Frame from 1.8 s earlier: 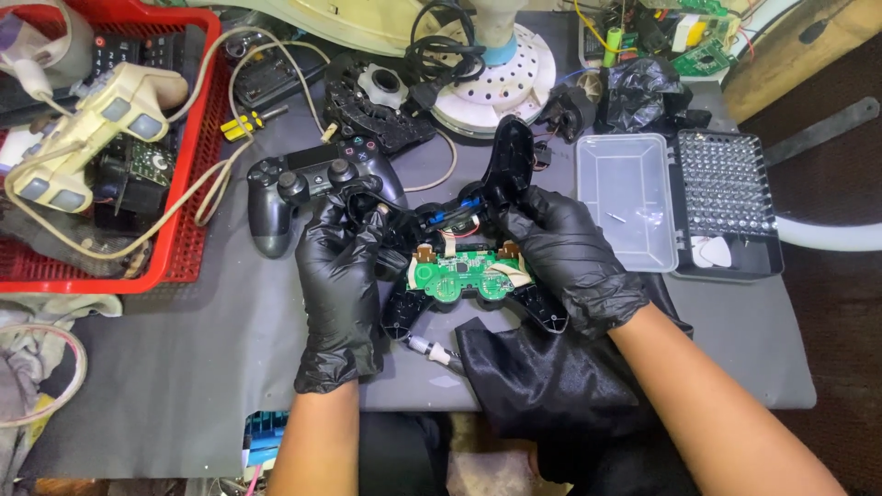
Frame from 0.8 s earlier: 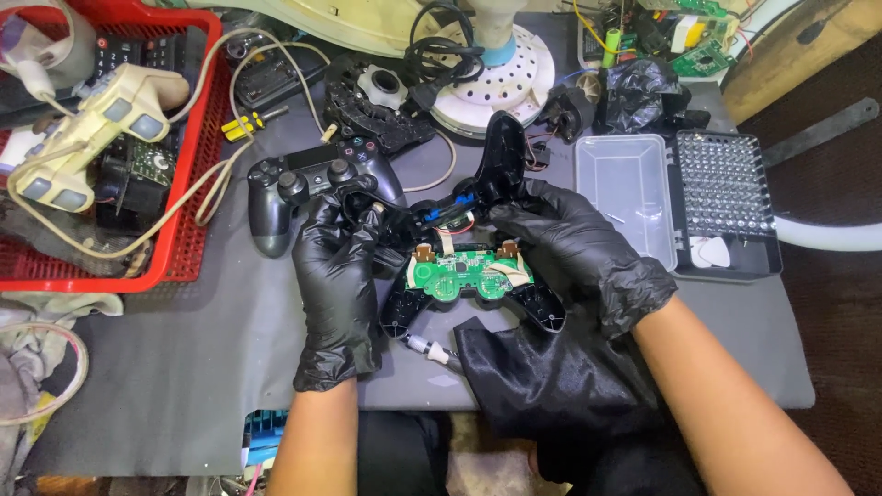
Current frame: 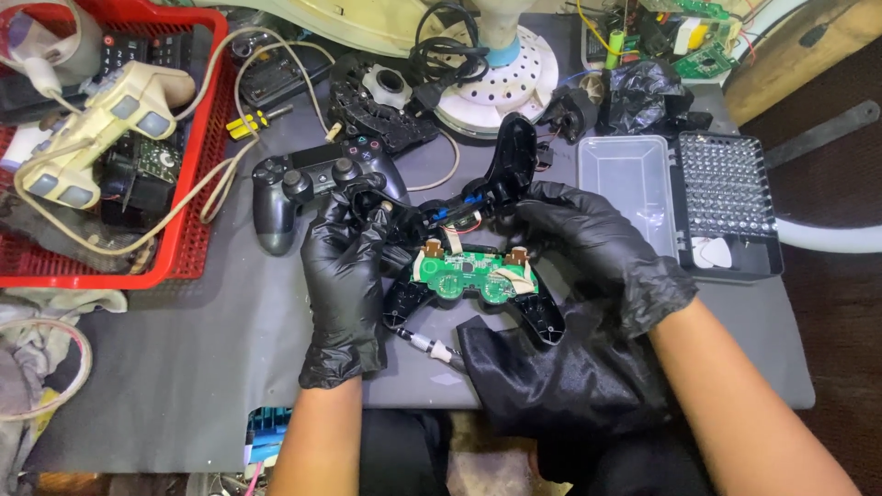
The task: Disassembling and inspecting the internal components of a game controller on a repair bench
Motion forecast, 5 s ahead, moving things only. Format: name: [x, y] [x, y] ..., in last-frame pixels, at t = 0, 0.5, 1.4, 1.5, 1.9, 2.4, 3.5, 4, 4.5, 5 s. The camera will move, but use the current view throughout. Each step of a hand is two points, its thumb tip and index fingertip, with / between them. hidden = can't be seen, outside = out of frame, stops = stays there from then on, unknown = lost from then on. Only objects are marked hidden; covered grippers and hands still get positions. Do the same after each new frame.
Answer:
left hand: [382, 218]/[353, 190] [385, 221]/[359, 193] [379, 216]/[357, 194] [379, 215]/[355, 194] [379, 205]/[356, 187] [380, 204]/[361, 187] [386, 209]/[367, 191] [387, 207]/[371, 192] [384, 206]/[365, 189] [384, 206]/[363, 188]
right hand: [505, 207]/[508, 186] [550, 233]/[535, 200] [524, 215]/[529, 197] [521, 217]/[527, 195] [525, 214]/[519, 193] [506, 205]/[509, 198] [495, 201]/[499, 195] [492, 198]/[498, 194] [487, 198]/[495, 185] [480, 204]/[488, 190]

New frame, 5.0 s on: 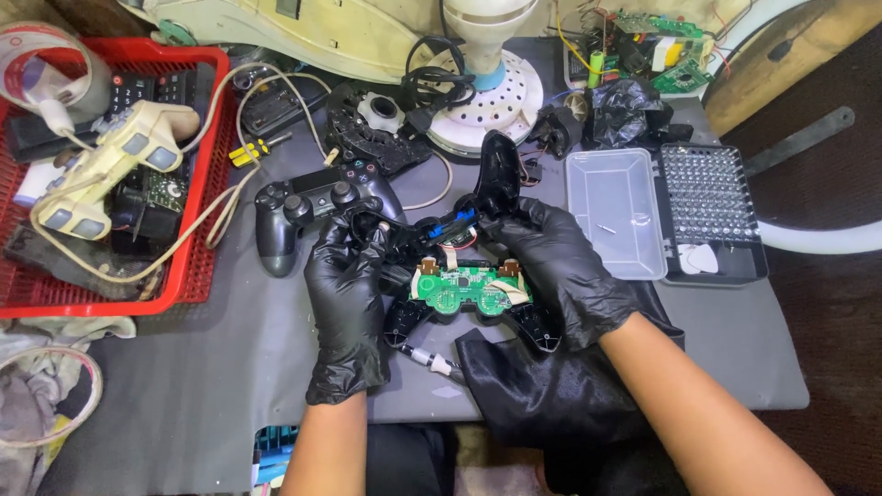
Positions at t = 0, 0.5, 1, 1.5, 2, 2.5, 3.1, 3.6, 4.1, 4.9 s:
right hand: [476, 217]/[483, 203] [497, 213]/[500, 206] [488, 214]/[493, 206] [494, 215]/[495, 212] [492, 210]/[496, 202] [497, 210]/[503, 199] [500, 206]/[502, 190] [488, 204]/[491, 190] [494, 213]/[498, 187] [501, 215]/[498, 211]

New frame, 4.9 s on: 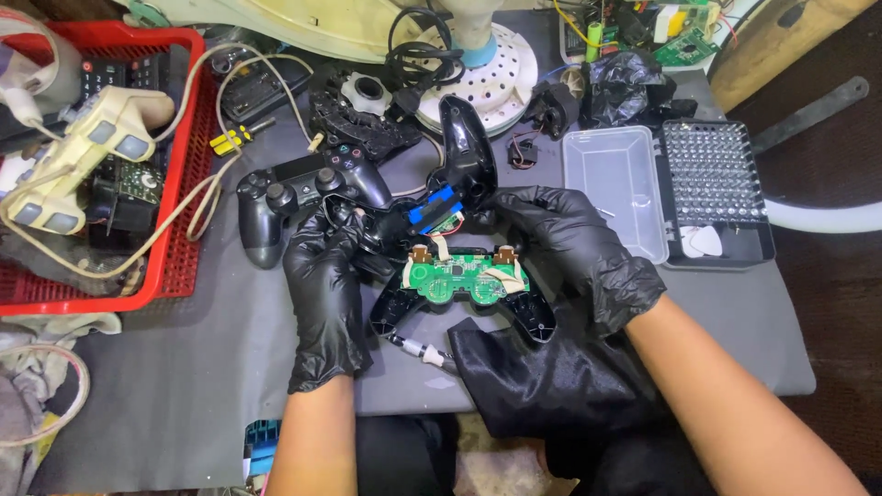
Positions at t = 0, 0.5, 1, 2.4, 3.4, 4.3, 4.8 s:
left hand: [359, 200]/[341, 191] [363, 205]/[339, 192] [369, 218]/[345, 204] [384, 221]/[359, 206] [377, 223]/[353, 205] [362, 218]/[343, 191] [356, 208]/[341, 199]
right hand: [491, 202]/[487, 197] [462, 205]/[462, 198] [480, 194]/[475, 191] [493, 198]/[500, 185] [489, 200]/[487, 187] [494, 212]/[493, 189] [487, 213]/[481, 204]

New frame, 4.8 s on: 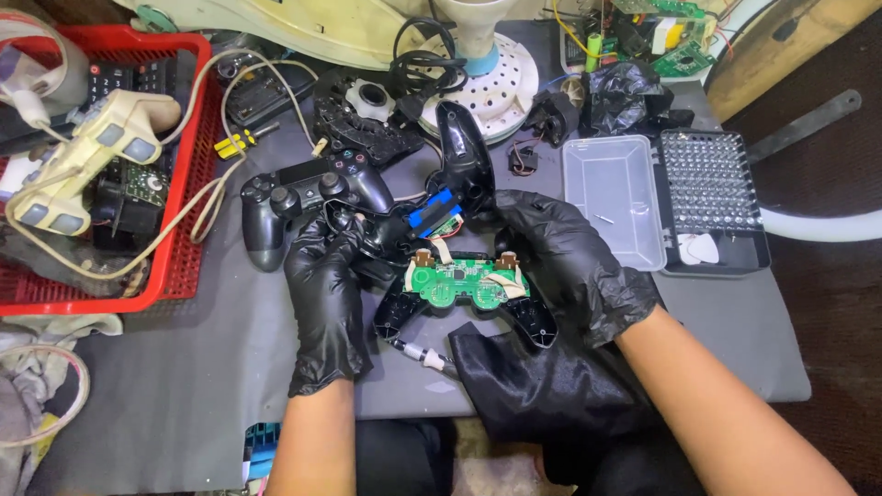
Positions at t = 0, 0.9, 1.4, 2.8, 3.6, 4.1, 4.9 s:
black controller back shell: [430, 216] [430, 215] [429, 216] [437, 217] [443, 218] [438, 216] [459, 248]
left hand: [360, 211]/[346, 202] [353, 205]/[342, 197] [353, 202]/[341, 194] [370, 213]/[356, 201] [377, 217]/[361, 205] [374, 217]/[358, 204] [388, 262]/[365, 239]
right hand: [489, 217]/[484, 209] [481, 192]/[477, 206] [474, 202]/[470, 203] [477, 197]/[479, 179] [483, 218]/[486, 196] [484, 215]/[488, 195] [529, 251]/[517, 207]

